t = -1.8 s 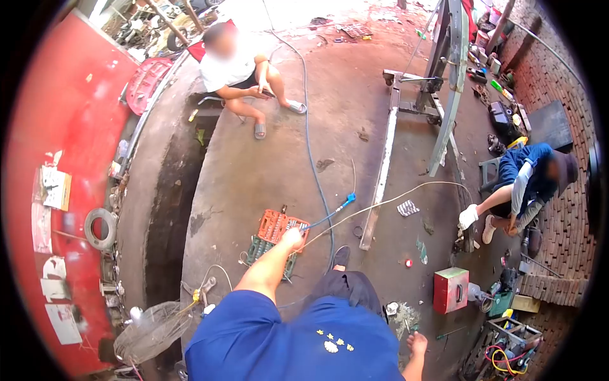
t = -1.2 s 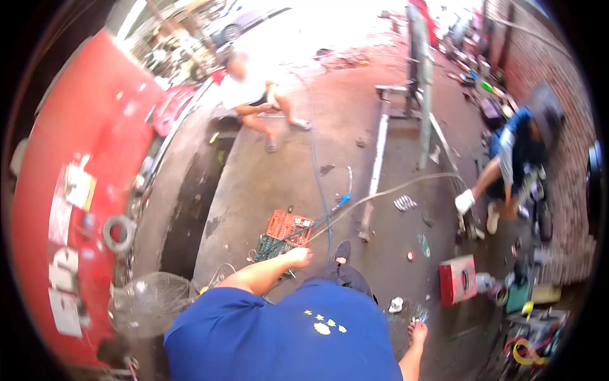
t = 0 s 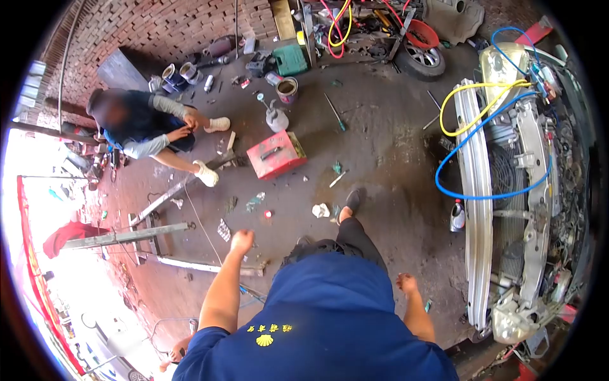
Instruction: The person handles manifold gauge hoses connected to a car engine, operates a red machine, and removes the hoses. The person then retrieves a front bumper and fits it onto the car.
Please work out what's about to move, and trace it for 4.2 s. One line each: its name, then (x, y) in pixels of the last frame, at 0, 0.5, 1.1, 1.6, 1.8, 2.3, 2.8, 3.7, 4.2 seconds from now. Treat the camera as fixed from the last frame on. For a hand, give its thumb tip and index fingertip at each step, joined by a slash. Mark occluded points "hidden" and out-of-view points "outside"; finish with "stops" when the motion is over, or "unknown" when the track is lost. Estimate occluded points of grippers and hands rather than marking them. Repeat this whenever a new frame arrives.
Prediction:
long blue gauge hose: (439, 185) (439, 185) (437, 182) (449, 154) (466, 147) (484, 160) (528, 162) hidden (571, 288)
yellow gauge hose: (443, 126) (443, 126) (443, 126) (449, 122) (453, 123) (460, 139) (487, 146) (569, 223) (554, 238)
small dirty rag: hidden (287, 171) (298, 76) (352, 88) (381, 97) (469, 138) (510, 128) (554, 172) (559, 205)
left hand: (252, 231)/(249, 235) (287, 178)/(281, 184) (303, 84)/(295, 87) (461, 121)/(460, 117) (474, 129)/(467, 122) (484, 140)/(477, 148) (522, 137)/(517, 140) (568, 172)/(565, 178) (571, 204)/(568, 208)
right hand: (399, 272)/(397, 276) (437, 172)/(430, 176) (454, 185)/(445, 184) (474, 170)/(463, 169) (482, 166)/(476, 166) (513, 178)/(503, 169) (461, 160)/(481, 167) (576, 222)/(578, 223) (551, 242)/(552, 244)

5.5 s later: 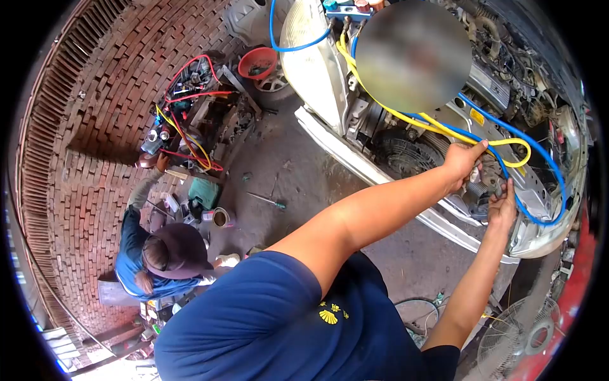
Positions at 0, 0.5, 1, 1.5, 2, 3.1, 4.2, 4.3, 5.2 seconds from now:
small dirty rag: (473, 173) (450, 186) (248, 245) hidden hidden hidden hidden hidden outside
left hand: (485, 143)/(481, 158) (462, 175)/(453, 188) (252, 234)/(255, 238) (282, 332)/(289, 332) (315, 354)/(320, 352) (291, 375)/(298, 374) outside outside outside
right hand: (512, 179)/(507, 181) (508, 209)/(503, 206) (338, 241)/(341, 240) (303, 212)/(306, 211) (286, 230)/(290, 230) (200, 320)/(202, 318) (158, 354)/(159, 353) (155, 352)/(156, 351) outside

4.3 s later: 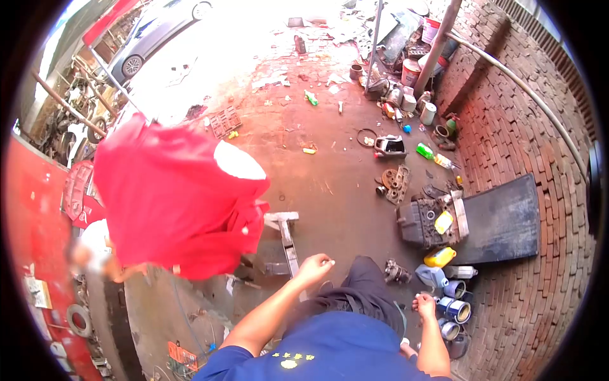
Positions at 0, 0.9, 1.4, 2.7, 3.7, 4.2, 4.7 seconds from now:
small dirty rag: hidden (298, 86) (287, 22) (243, 14) outside outside outside
left hand: (333, 263)/(328, 261) (292, 81)/(295, 82) (280, 21)/(280, 22) (241, 12)/(243, 15) outside outside outside
right hand: (417, 294)/(415, 297) (365, 66)/(365, 70) (290, 20)/(290, 23) outside/(269, 1) outside outside outside

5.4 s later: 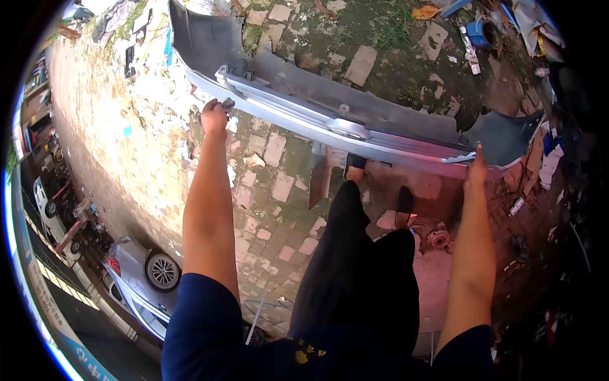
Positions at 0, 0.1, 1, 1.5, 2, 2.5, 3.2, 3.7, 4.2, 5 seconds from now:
silver front bumper with grille: (343, 129) (342, 126) (331, 146) (380, 336) outside outside outside outside outside outside
small dirty rag: (226, 105) (225, 95) (212, 128) hidden hidden hidden hidden hidden hidden hidden
left hand: (218, 107)/(217, 100) (215, 96)/(213, 92) (191, 111)/(203, 98) (139, 207)/(161, 180) (240, 376)/(267, 359) outside outside outside outside outside
right hand: (478, 144)/(475, 147) (481, 142)/(475, 147) (503, 206)/(490, 197) (495, 364)/(502, 341) outside/(422, 379) outside outside outside outside outside

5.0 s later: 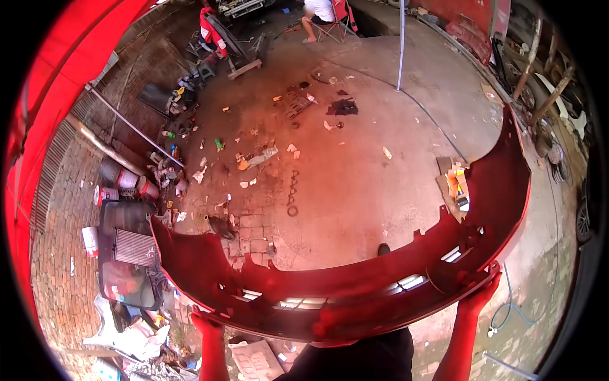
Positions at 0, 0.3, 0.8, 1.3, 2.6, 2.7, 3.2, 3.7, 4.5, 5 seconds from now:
silver front bumper with grille: (333, 307) (362, 171) (322, 79) (305, 49) (283, 10) (281, 9) (269, 4) (263, 4) stops
left hand: (193, 305)/(202, 298) (186, 255)/(195, 244) (206, 135)/(212, 135) (247, 62)/(250, 65) (252, 20)/(253, 22) (252, 17)/(253, 20) (248, 11)/(249, 14) (245, 11)/(246, 12) (251, 6)/(251, 8) (255, 6)/(254, 8)
right hand: (499, 273)/(488, 261) (455, 121)/(440, 118) (337, 36)/(335, 43) (304, 23)/(301, 30) outside/(282, 2) outside/(281, 2) outside outside outside outside

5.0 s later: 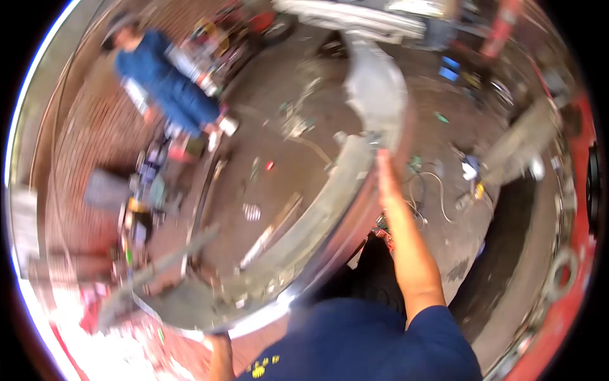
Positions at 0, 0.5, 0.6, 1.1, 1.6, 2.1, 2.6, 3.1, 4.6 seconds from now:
silver front bumper with grille: (309, 243) (322, 232) (327, 222) (340, 221) (304, 134) (290, 67) (307, 21) (310, 9) outside
left hand: (199, 320)/(203, 309) (195, 300)/(204, 291) (198, 292)/(206, 284) (180, 259)/(187, 253) (181, 141)/(189, 137) (195, 72)/(202, 72) (220, 21)/(226, 20) (238, 10)/(242, 11) outside
right hand: (381, 153)/(370, 155) (442, 148)/(427, 156) (448, 149)/(434, 158) (497, 172)/(477, 173) (483, 140)/(469, 138) (454, 88)/(450, 99) (429, 49)/(428, 61) (412, 16)/(414, 26) (419, 9)/(419, 17)

